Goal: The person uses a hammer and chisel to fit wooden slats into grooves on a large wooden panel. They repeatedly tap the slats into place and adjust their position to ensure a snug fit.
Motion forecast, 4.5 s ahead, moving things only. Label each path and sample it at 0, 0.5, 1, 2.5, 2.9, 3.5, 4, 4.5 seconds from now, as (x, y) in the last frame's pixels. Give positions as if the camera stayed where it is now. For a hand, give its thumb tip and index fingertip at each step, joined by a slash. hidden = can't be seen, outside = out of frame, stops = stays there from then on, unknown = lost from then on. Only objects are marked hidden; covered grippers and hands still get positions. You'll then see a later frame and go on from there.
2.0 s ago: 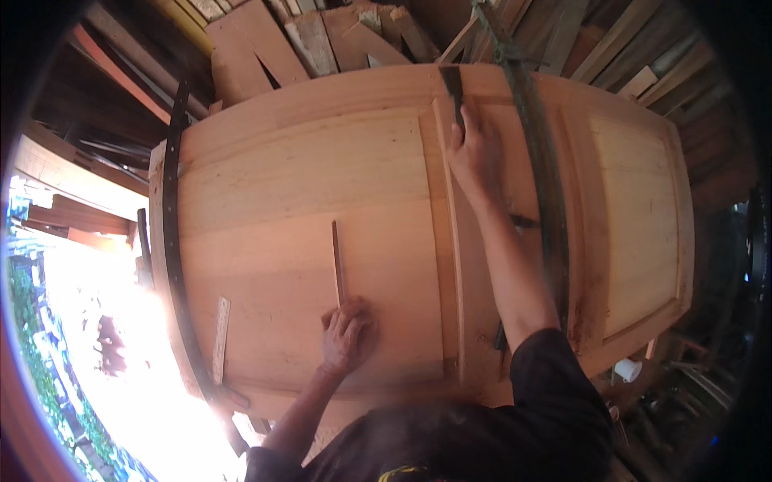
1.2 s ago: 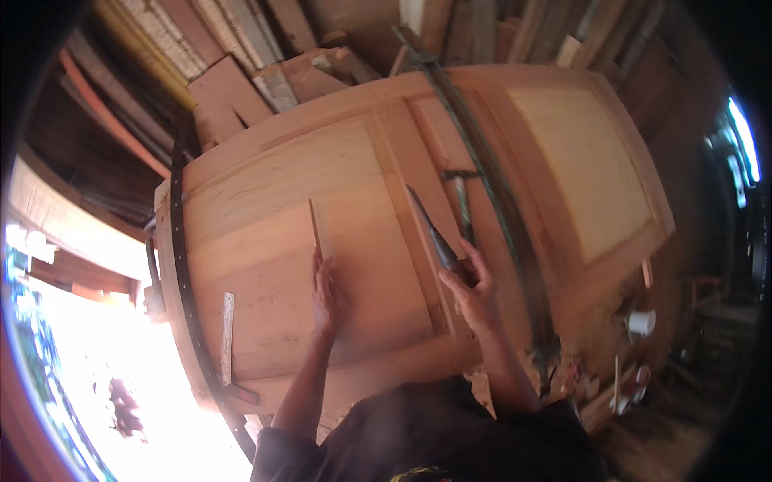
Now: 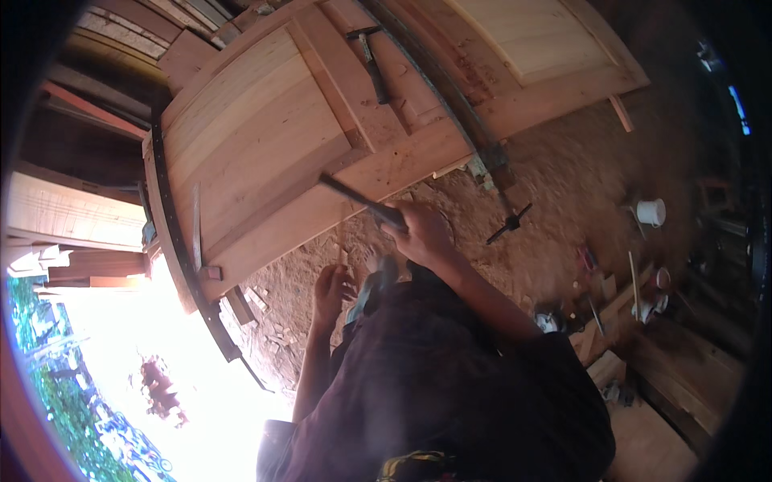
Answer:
wide dark chisel: (368, 205) (483, 200) (437, 240) (415, 226) (423, 230) (418, 229) (411, 194) (416, 231)
thin wooden stick: (341, 251) (397, 197) (403, 197) stops
left hand: (340, 268)/(347, 267) (397, 207)/(412, 218) (400, 198)/(414, 207) (405, 193)/(419, 206) (402, 195)/(412, 211) (405, 198)/(416, 215) (405, 196)/(416, 213) (405, 198)/(418, 210)
right hand: (387, 226)/(395, 207) (481, 243)/(494, 201) (442, 271)/(447, 243) (414, 227)/(419, 204) (423, 246)/(428, 224) (417, 236)/(423, 215) (412, 228)/(419, 205) (416, 242)/(421, 218)

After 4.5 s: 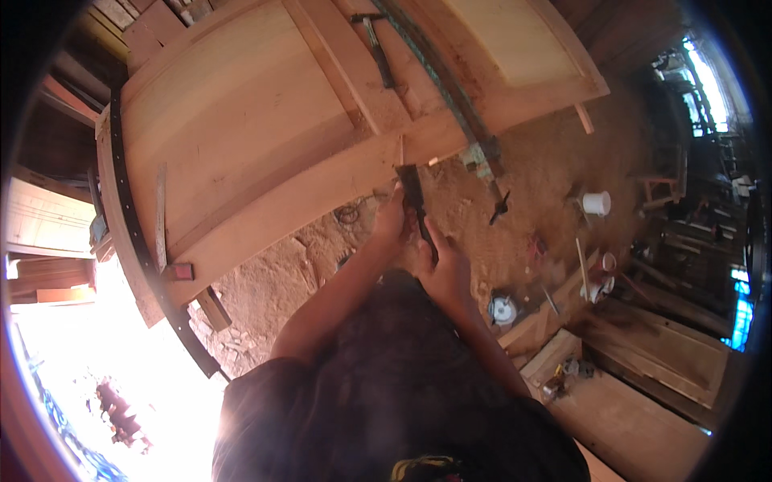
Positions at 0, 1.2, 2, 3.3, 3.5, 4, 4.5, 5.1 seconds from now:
wide dark chisel: (421, 214) (428, 206) (417, 186) (421, 200) (422, 209) (422, 183) (422, 205) (423, 215)
right hand: (422, 225)/(426, 202) (434, 237)/(437, 216) (425, 223)/(429, 200) (427, 237)/(430, 213) (426, 219)/(428, 196) (425, 216)/(429, 193) (425, 221)/(430, 197) (422, 222)/(426, 200)

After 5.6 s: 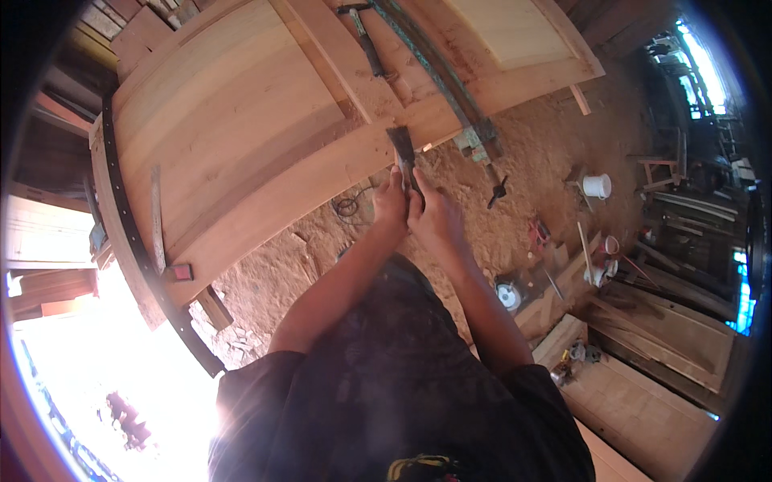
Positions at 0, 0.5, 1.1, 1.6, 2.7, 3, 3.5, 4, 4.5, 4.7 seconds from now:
wide dark chisel: (410, 170) (419, 190) (417, 189) (412, 157) (432, 192) (425, 191) (418, 165) (415, 159) (420, 183) (419, 168)
right hand: (418, 208)/(423, 184) (420, 210)/(423, 184) (416, 196)/(418, 171) (419, 184)/(428, 158) (436, 212)/(438, 185) (430, 210)/(427, 184) (421, 193)/(419, 169) (419, 193)/(418, 168) (418, 197)/(417, 171) (422, 198)/(420, 174)

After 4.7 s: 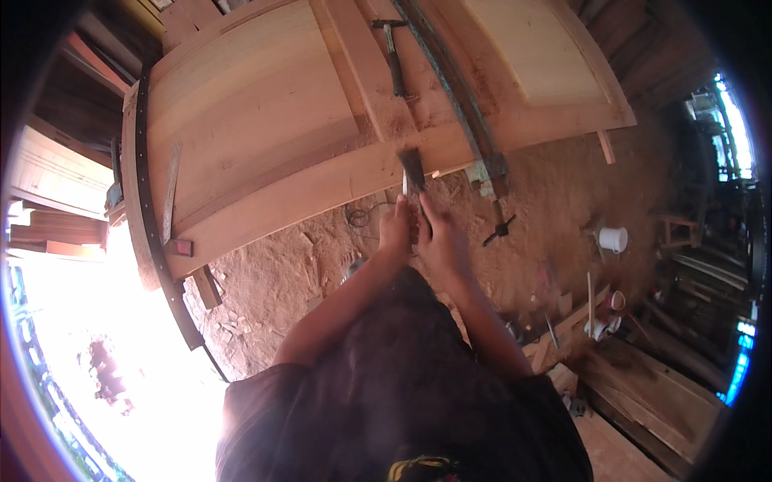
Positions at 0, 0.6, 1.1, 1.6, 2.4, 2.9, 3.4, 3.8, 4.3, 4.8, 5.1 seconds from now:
wide dark chisel: (421, 194) (433, 185) (279, 174) (262, 176) stops
thin wooden stick: (405, 188) (402, 188) (268, 252) (205, 237) (215, 220) (358, 108) (385, 109) (417, 114) stops
hammer with green and black handle: (393, 57) (393, 57) (393, 57) (393, 57) (395, 57) (513, 145) (541, 214) (529, 194) (551, 145) (526, 156) (712, 174)
left hand: (400, 195)/(416, 209) (399, 203)/(407, 215) (272, 267)/(273, 253) (214, 248)/(218, 233) (213, 222)/(215, 218) (360, 116)/(357, 110) (382, 107)/(377, 105) (413, 121)/(409, 118) (414, 125)/(409, 121) (416, 128)/(414, 121) (417, 132)/(412, 126)
right hand: (420, 224)/(423, 199) (432, 213)/(439, 189) (294, 193)/(292, 169) (415, 165)/(425, 159) (392, 77)/(410, 72) (483, 173)/(484, 179) (509, 240)/(508, 250) (502, 216)/(505, 218) (525, 168)/(519, 163) (492, 181)/(498, 187) (640, 197)/(614, 184)

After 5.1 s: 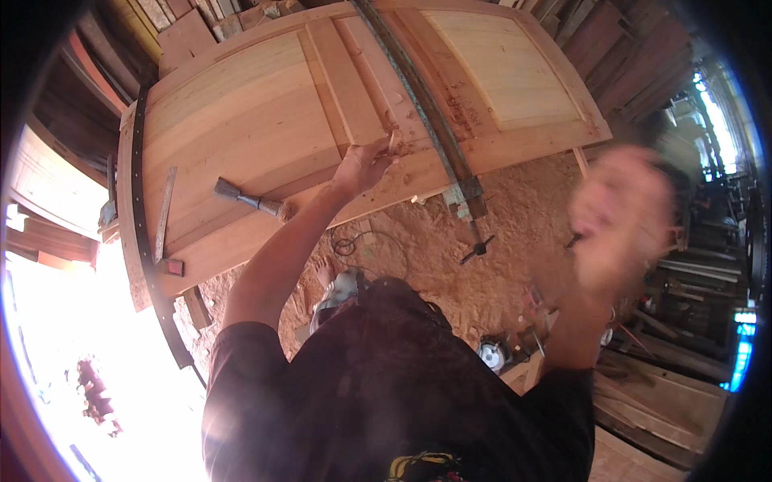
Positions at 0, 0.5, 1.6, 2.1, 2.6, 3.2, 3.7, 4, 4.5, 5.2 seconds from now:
wide dark chisel: (251, 201) (251, 201) (251, 201) (251, 201) (251, 201) (249, 205) (394, 230) (410, 218) (416, 208) (328, 218)
hammer with green and black handle: (663, 157) (530, 201) (464, 173) (583, 173) (486, 217) (512, 237) (513, 323) (500, 372) (442, 311) (459, 336)
left hand: (395, 159)/(391, 154) (382, 184)/(378, 179) (362, 190)/(374, 175) (361, 189)/(373, 177) (383, 210)/(389, 205) (254, 216)/(275, 194) (390, 254)/(418, 242) (411, 244)/(436, 233) (424, 234)/(442, 223) (324, 241)/(344, 234)
right hand: (597, 195)/(572, 187) (513, 241)/(516, 246) (463, 214)/(469, 217) (493, 186)/(486, 191) (485, 244)/(487, 245) (497, 261)/(490, 265) (505, 319)/(485, 324) (502, 373)/(481, 367) (448, 334)/(437, 331) (453, 332)/(436, 342)

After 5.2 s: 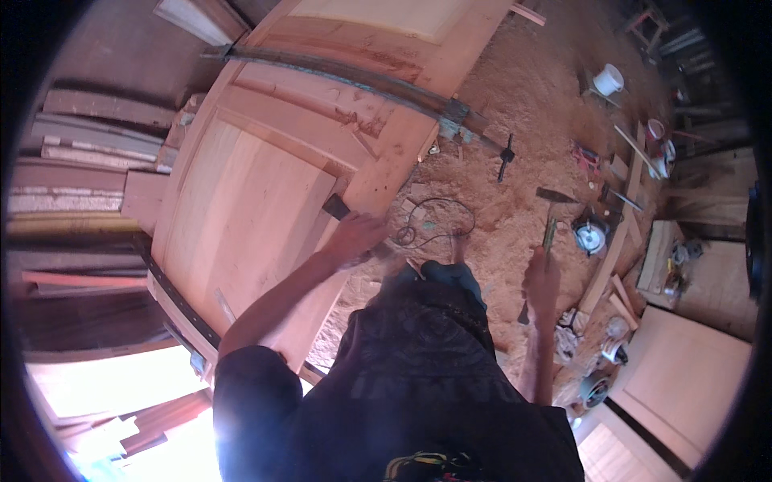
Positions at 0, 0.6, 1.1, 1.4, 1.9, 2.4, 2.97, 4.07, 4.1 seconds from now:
wide dark chisel: (362, 233) (355, 268) (280, 249) (280, 249) (280, 249) (280, 249) (278, 249) (424, 200) (430, 207)
thin wooden stick: (363, 142) (363, 142) (363, 142) (359, 140) (395, 238) (412, 372) (412, 403) (384, 369) (382, 369)
hammer with green and black handle: (545, 247) (510, 231) (506, 227) (522, 207) (475, 157) (313, 210) (324, 210) stops
left hand: (376, 251)/(387, 232) (363, 282)/(371, 267) (299, 246)/(289, 222) (335, 129)/(351, 124) (366, 206)/(377, 206) (372, 388)/(384, 377) (407, 410)/(410, 410) (387, 392)/(390, 390) (386, 388)/(389, 386)
right hand: (537, 247)/(529, 266) (507, 237)/(507, 255) (501, 236)/(504, 251) (518, 214)/(516, 228) (471, 177)/(474, 167) (322, 219)/(319, 207) (303, 260)/(294, 241) (445, 231)/(437, 211) (443, 227)/(435, 208)

